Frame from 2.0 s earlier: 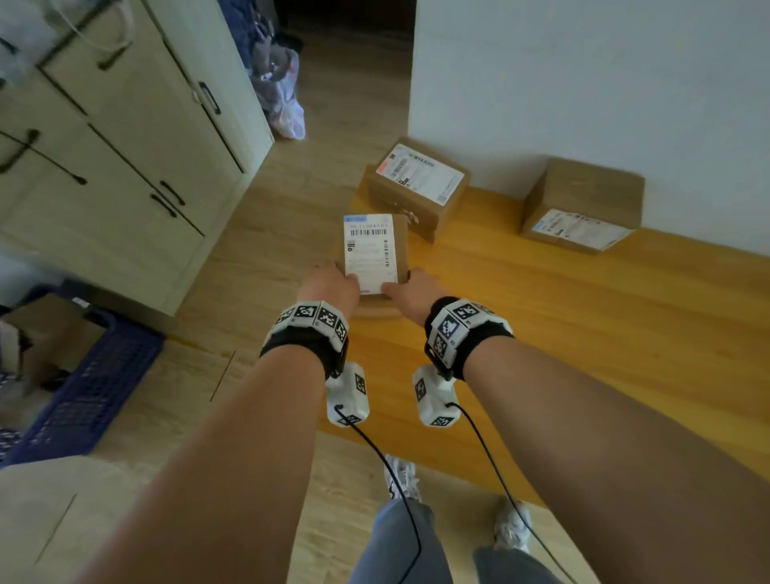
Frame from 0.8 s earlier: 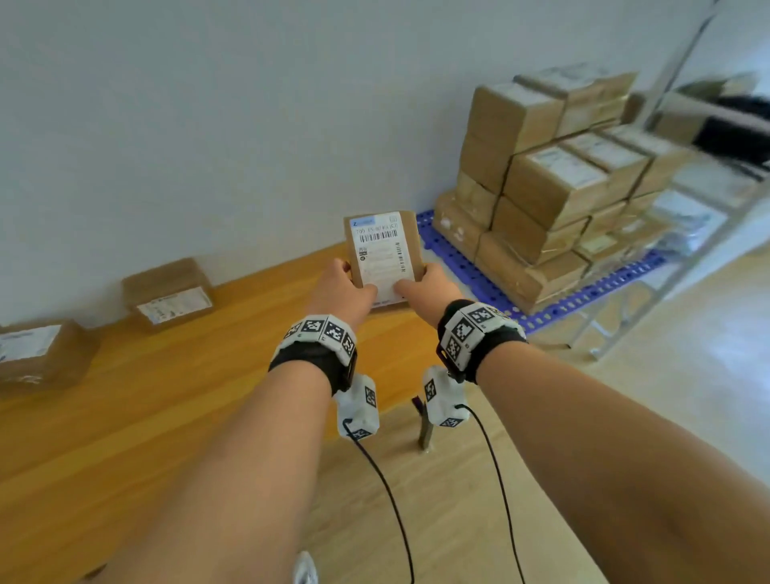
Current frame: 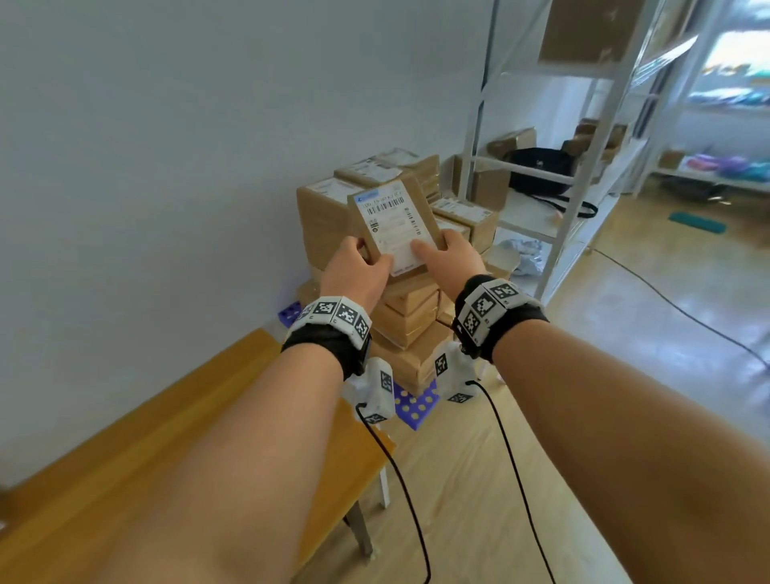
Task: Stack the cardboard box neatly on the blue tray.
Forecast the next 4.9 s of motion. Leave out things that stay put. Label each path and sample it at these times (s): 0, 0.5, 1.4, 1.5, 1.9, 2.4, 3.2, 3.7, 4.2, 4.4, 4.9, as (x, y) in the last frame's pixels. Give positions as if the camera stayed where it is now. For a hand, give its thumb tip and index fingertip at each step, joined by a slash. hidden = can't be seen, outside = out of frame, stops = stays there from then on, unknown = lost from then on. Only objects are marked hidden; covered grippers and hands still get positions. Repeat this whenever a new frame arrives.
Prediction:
left hand: (386, 254)/(364, 242) (407, 223)/(385, 230) (422, 219)/(395, 228) (420, 220)/(393, 230) (411, 224)/(388, 231) (412, 221)/(386, 232) (136, 374)/(108, 360) outside outside outside outside
right hand: (412, 238)/(423, 237) (428, 207)/(437, 207) (438, 204)/(433, 217) (437, 203)/(432, 216) (434, 203)/(429, 216) (433, 202)/(434, 200) (243, 303)/(237, 273) (62, 470)/(59, 434) outside outside outside

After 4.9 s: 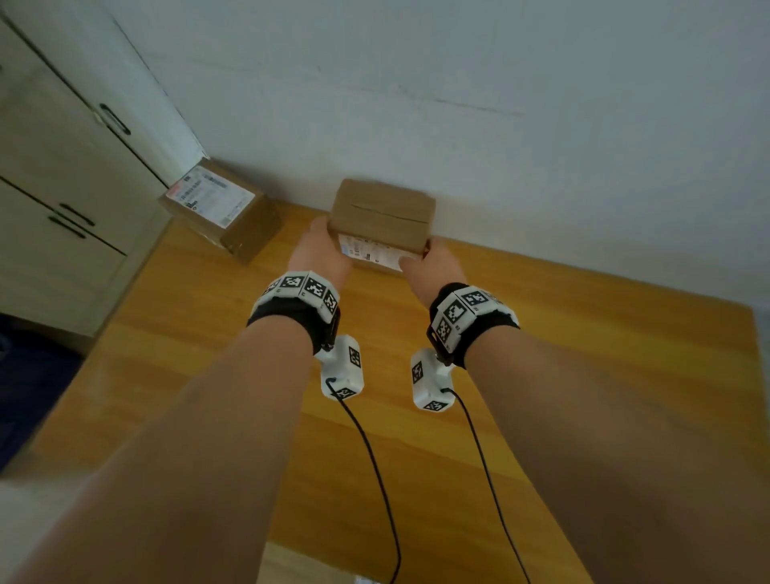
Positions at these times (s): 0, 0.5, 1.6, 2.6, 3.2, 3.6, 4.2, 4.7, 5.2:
cardboard box with white shipping label: (381, 224) (432, 325) (455, 429) outside hidden hidden hidden hidden hidden
left hand: (334, 250)/(332, 224) (383, 317)/(383, 267) (450, 444)/(429, 451) outside unknown
right hand: (409, 258)/(425, 243) (473, 318)/(490, 311) (491, 457)/(508, 465) outside unknown

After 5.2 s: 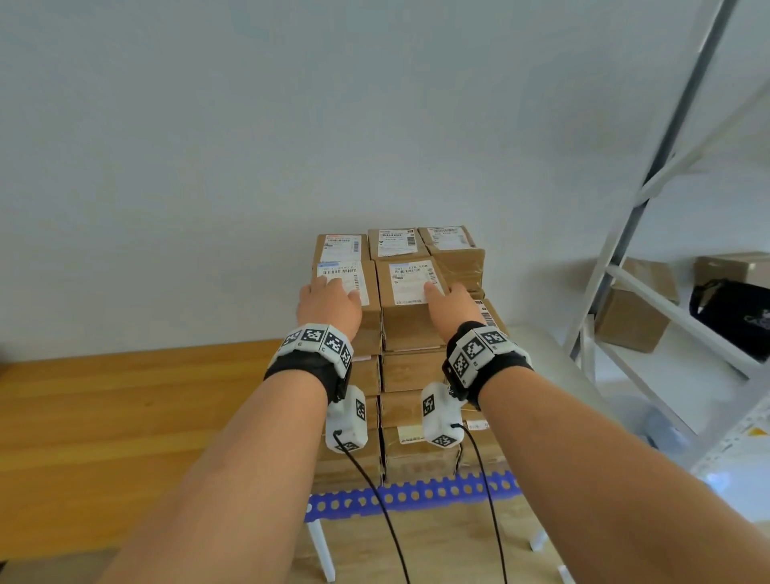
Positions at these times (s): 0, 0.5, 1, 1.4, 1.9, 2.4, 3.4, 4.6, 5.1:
cardboard box with red-marked white label: outside outside outside outside outside outside outside (12, 381) (71, 402)
left hand: (349, 285)/(340, 295) (348, 285)/(338, 292) (227, 284)/(221, 272) outside outside outside outside outside (41, 401)/(53, 403)
right hand: (431, 282)/(446, 288) (421, 281)/(444, 269) (305, 275)/(318, 249) (81, 337)/(102, 304) outside outside outside outside/(19, 390) (51, 406)/(62, 418)

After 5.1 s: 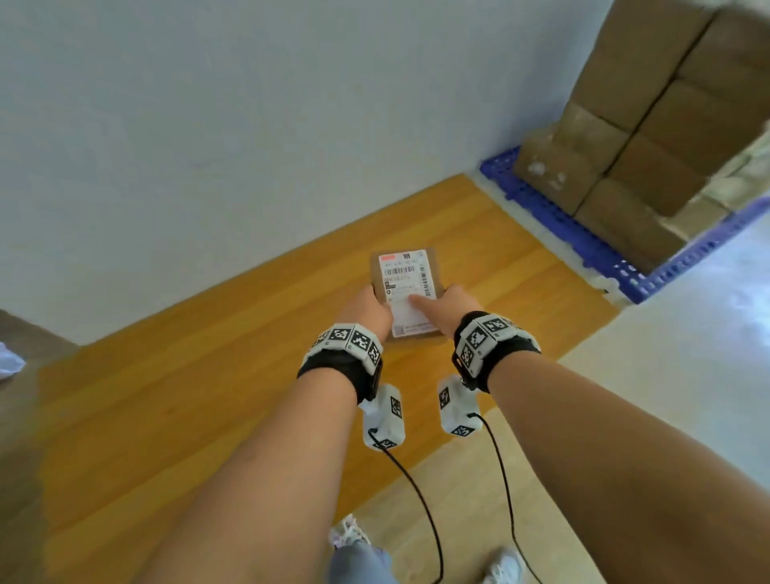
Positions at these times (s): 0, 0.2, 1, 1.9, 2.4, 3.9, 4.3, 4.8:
cardboard box with red-marked white label: (407, 291) (520, 302) outside outside outside outside stops
left hand: (390, 300)/(391, 300) (501, 306)/(497, 303) outside outside outside outside outside outside
right hand: (419, 296)/(436, 304) (533, 308)/(545, 316) outside outside outside outside outside outside

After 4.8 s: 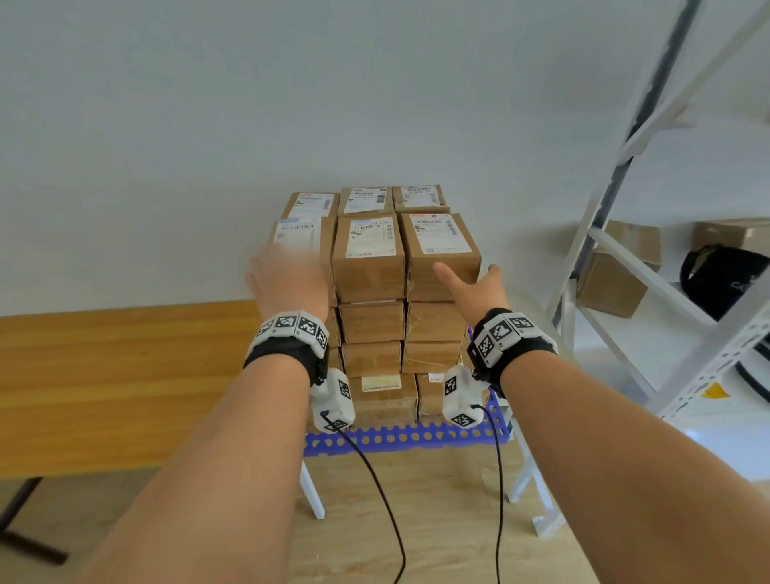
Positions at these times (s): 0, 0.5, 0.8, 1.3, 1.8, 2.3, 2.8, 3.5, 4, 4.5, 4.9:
left hand: (305, 254)/(273, 243) (291, 332)/(252, 321) (298, 336)/(262, 322) (298, 354)/(265, 333) (305, 366)/(281, 358) (302, 392)/(271, 377) (306, 409)/(279, 399) (290, 373)/(265, 367) (257, 309)/(229, 293) (254, 265)/(225, 253) (258, 246)/(251, 263)
right hand: (437, 261)/(492, 263) (425, 326)/(469, 311) (428, 331)/(465, 314) (435, 344)/(471, 329) (419, 363)/(453, 348) (439, 381)/(474, 369) (452, 400)/(476, 385) (432, 379)/(462, 368) (383, 336)/(410, 314) (360, 276)/(377, 247) (360, 244)/(367, 225)

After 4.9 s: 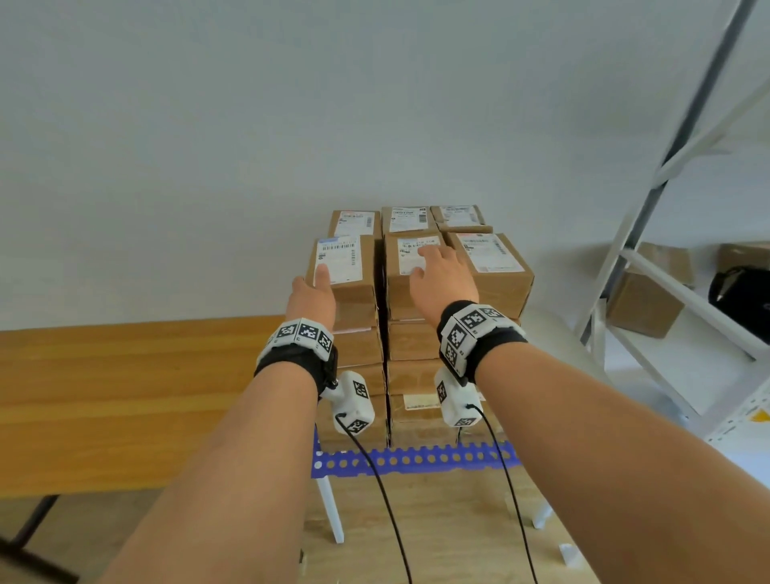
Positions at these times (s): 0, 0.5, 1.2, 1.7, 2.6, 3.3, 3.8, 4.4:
cardboard box with blue-marked white label: (342, 275) (358, 272) (359, 274) (358, 272) (355, 271) (347, 263) stops
left hand: (318, 265)/(305, 280) (323, 275)/(323, 283) (321, 270)/(328, 300) (326, 264)/(326, 294) (340, 262)/(318, 270) (390, 270)/(369, 239) (433, 272)/(401, 241) (439, 274)/(403, 257)
right hand: (419, 264)/(422, 245) (413, 265)/(416, 265) (401, 270)/(412, 257) (400, 272)/(413, 259) (399, 280)/(415, 253) (459, 278)/(481, 259) (495, 255)/(510, 242) (489, 259)/(501, 255)

